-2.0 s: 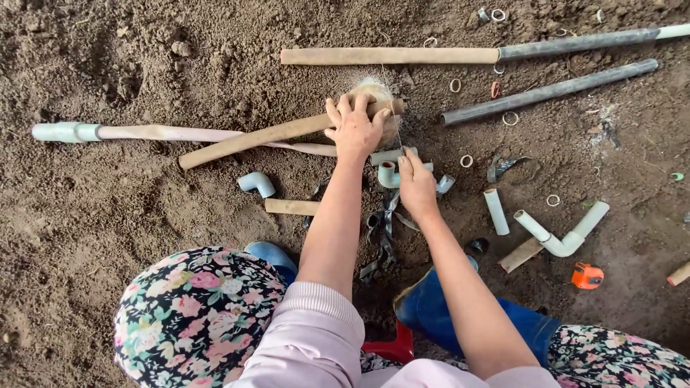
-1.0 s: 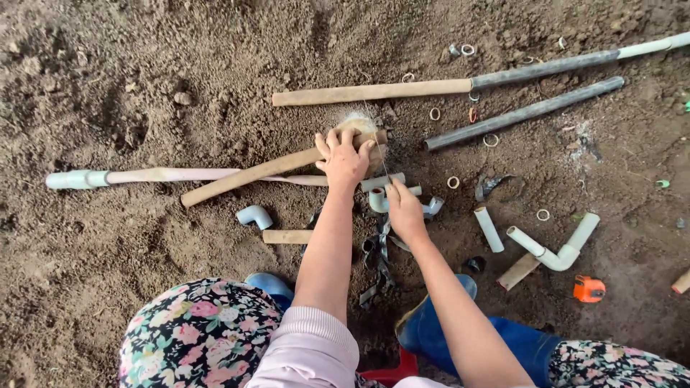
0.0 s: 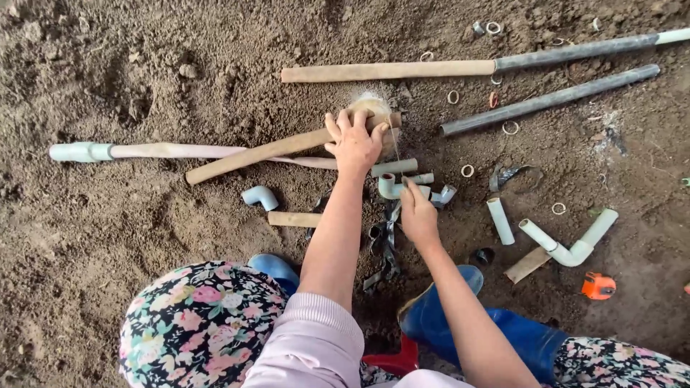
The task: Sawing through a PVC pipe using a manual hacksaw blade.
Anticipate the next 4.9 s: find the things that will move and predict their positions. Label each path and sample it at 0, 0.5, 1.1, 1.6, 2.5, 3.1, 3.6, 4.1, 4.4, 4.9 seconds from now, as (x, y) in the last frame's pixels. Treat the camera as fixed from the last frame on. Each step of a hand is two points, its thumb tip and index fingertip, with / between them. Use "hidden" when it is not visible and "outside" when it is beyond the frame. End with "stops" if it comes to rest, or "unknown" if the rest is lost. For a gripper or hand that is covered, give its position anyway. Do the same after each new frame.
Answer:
tan, slightly curved PVC pipe: (292, 144) (291, 143) (289, 140) (287, 142) (283, 140) (272, 151) (297, 139) (372, 168) (341, 184) (392, 203)
thin metal hacksaw blade: (397, 151) (397, 152) (392, 128) (391, 121) (389, 127) (391, 163) (483, 193) (525, 201) (492, 195) (612, 165)
left hand: (385, 123)/(371, 117) (384, 122)/(371, 115) (383, 119)/(370, 113) (382, 120)/(368, 114) (379, 118)/(364, 113) (359, 135)/(352, 119) (428, 138)/(426, 103) (500, 142)/(473, 151) (462, 131)/(437, 148) (515, 166)/(477, 163)
right hand: (404, 189)/(406, 180) (405, 191)/(407, 182) (400, 170)/(405, 164) (398, 160)/(401, 152) (395, 160)/(398, 152) (402, 198)/(401, 189) (479, 248)/(475, 229) (521, 280)/(515, 250) (493, 273)/(490, 245) (568, 261)/(551, 227)

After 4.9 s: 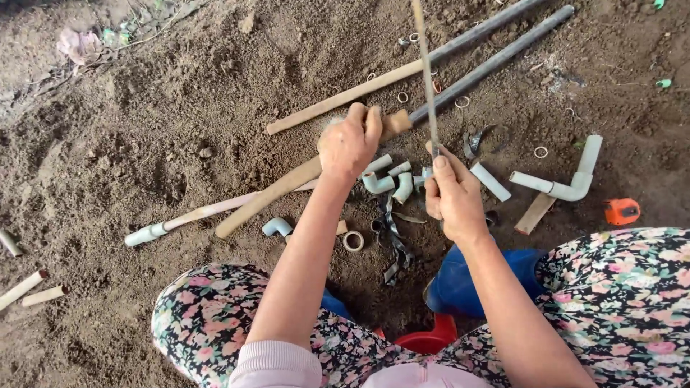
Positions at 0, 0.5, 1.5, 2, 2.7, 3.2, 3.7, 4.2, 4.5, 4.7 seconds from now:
tan, slightly curved PVC pipe: (310, 171) (336, 172) (291, 162) (289, 162) (291, 171) (284, 173) (297, 175) stops
thin metal hacksaw blade: (428, 81) (468, 79) (392, 133) (394, 135) (390, 133) (374, 113) (397, 118) (381, 134) (383, 136) (390, 139)
left hand: (378, 112)/(365, 124) (423, 135)/(408, 138) (375, 126)/(367, 105) (377, 122)/(364, 100) (376, 128)/(372, 116) (375, 134)/(364, 115) (375, 126)/(360, 107) (373, 128)/(356, 108) (372, 130)/(355, 110) (379, 135)/(364, 116)
right hand: (440, 161)/(430, 145) (459, 155)/(448, 162) (431, 206)/(427, 182) (429, 200)/(426, 178) (417, 188)/(414, 168) (408, 185)/(407, 165) (432, 190)/(426, 171) (420, 200)/(416, 180) (422, 201)/(421, 180) (423, 199)/(424, 181)

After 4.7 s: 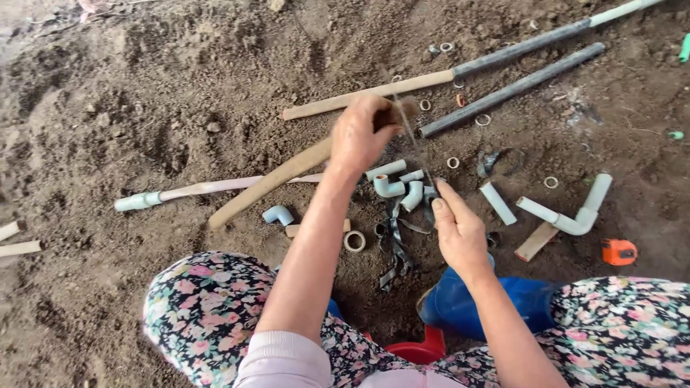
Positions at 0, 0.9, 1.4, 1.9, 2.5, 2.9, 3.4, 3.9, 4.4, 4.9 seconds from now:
tan, slightly curved PVC pipe: (308, 160) (297, 164) (291, 163) (282, 163) (285, 164) stops
thin metal hacksaw blade: (412, 135) (385, 135) (357, 129) (352, 129) (354, 132) (344, 122) stops
left hand: (399, 130)/(387, 107) (369, 136)/(366, 124) (362, 138)/(354, 129) (350, 134)/(342, 128) (353, 133)/(344, 126) stops
right hand: (436, 202)/(439, 183) (391, 169)/(392, 159) (368, 158)/(373, 152) (371, 165)/(373, 159) (375, 168)/(377, 164) (358, 153)/(364, 148) (358, 157)/(363, 150) (365, 160)/(370, 155) (361, 153)/(367, 148) (360, 154)/(367, 148)

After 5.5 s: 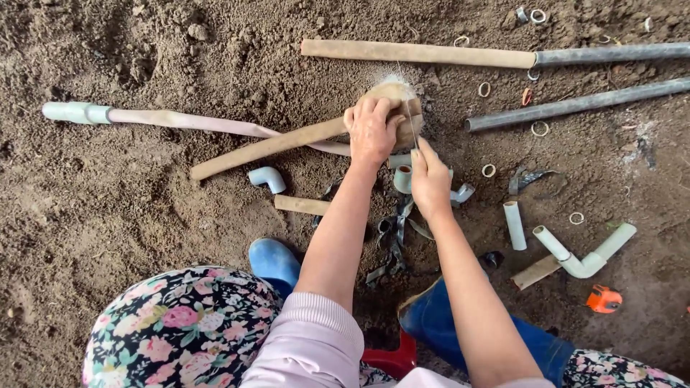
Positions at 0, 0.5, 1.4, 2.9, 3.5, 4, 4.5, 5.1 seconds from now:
thin metal hacksaw blade: (409, 107) (405, 92) (405, 92) (414, 122) (408, 102) (407, 96) (408, 102) (412, 124)
right hand: (416, 152)/(420, 140) (414, 150)/(418, 137) (415, 150)/(419, 137) (424, 180)/(426, 164) (415, 157)/(418, 141) (416, 148)/(420, 134) (418, 149)/(421, 135) (420, 181)/(424, 166)

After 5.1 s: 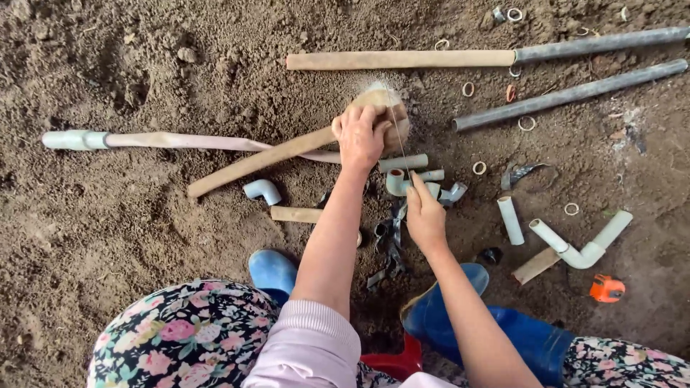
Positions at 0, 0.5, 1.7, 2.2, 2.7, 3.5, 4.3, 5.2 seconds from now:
thin metal hacksaw blade: (399, 134) (399, 134) (393, 114) (395, 123) (398, 130) (392, 113) (394, 109) (391, 103)
right hand: (411, 189)/(414, 173) (411, 189)/(413, 174) (405, 160)/(407, 146) (404, 173)/(408, 157) (409, 182)/(412, 166) (404, 167)/(407, 151) (405, 156)/(409, 142) (401, 151)/(405, 135)

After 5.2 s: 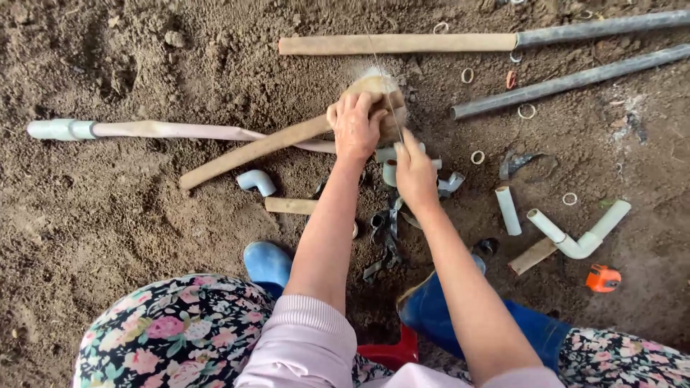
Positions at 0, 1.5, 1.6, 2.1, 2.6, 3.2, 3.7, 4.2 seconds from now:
tan, slightly curved PVC pipe: (291, 135) (356, 173) (360, 169) (375, 164) (364, 166) (366, 153) (358, 147) (370, 163)
thin metal hacksaw blade: (388, 93) (561, 136) (559, 140) (535, 219) (539, 202) (541, 193) (564, 182) (586, 184)
left hand: (388, 111)/(379, 99) (470, 146)/(470, 106) (490, 135)/(482, 97) (529, 135)/(503, 129) (529, 143)/(492, 138) (537, 98)/(493, 97) (530, 122)/(482, 132) (542, 153)/(499, 147)
right hand: (399, 142)/(403, 126) (539, 237)/(530, 211) (543, 249)/(534, 217) (524, 310)/(533, 274) (509, 285)/(525, 252) (509, 281)/(521, 244) (525, 273)/(526, 234) (528, 277)/(536, 241)

